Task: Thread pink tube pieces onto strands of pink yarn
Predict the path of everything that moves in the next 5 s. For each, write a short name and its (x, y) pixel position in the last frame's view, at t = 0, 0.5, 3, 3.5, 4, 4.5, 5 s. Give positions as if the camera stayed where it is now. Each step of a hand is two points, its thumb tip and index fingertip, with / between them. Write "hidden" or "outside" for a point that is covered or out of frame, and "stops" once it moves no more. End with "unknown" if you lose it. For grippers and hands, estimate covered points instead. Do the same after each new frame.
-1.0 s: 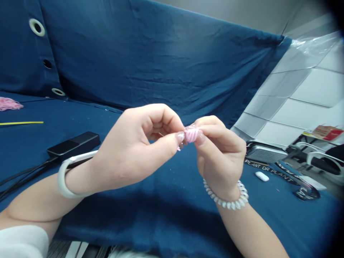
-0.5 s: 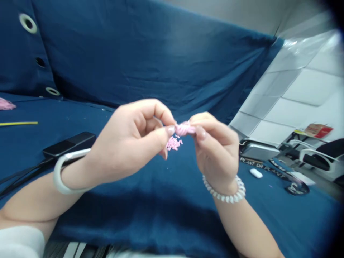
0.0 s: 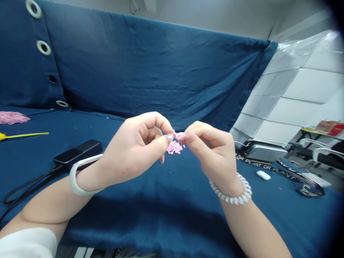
single pink yarn strand: hidden hidden hidden hidden hidden (152, 112) (167, 134)
loose bunch of pink yarn strands: hidden hidden (131, 144) (137, 147) (141, 132) (135, 150) (135, 150)
left hand: (176, 141)/(171, 139) (178, 140)/(178, 138) (169, 144)/(169, 141) (143, 135)/(142, 134) (144, 108)/(146, 111) (152, 103)/(153, 107) (173, 118)/(172, 122)

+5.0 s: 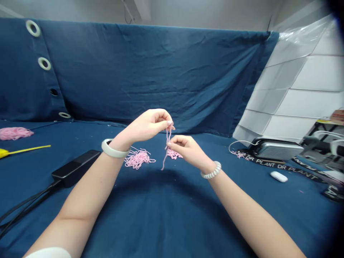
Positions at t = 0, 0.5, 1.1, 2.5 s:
single pink yarn strand: (168, 140) (159, 127) (159, 109) (179, 99)
left hand: (173, 123)/(171, 127) (158, 109)/(156, 114) (144, 100)/(146, 91) (125, 77)/(134, 81)
right hand: (166, 143)/(167, 148) (182, 128)/(185, 135) (178, 138)/(175, 139) (274, 90)/(277, 94)

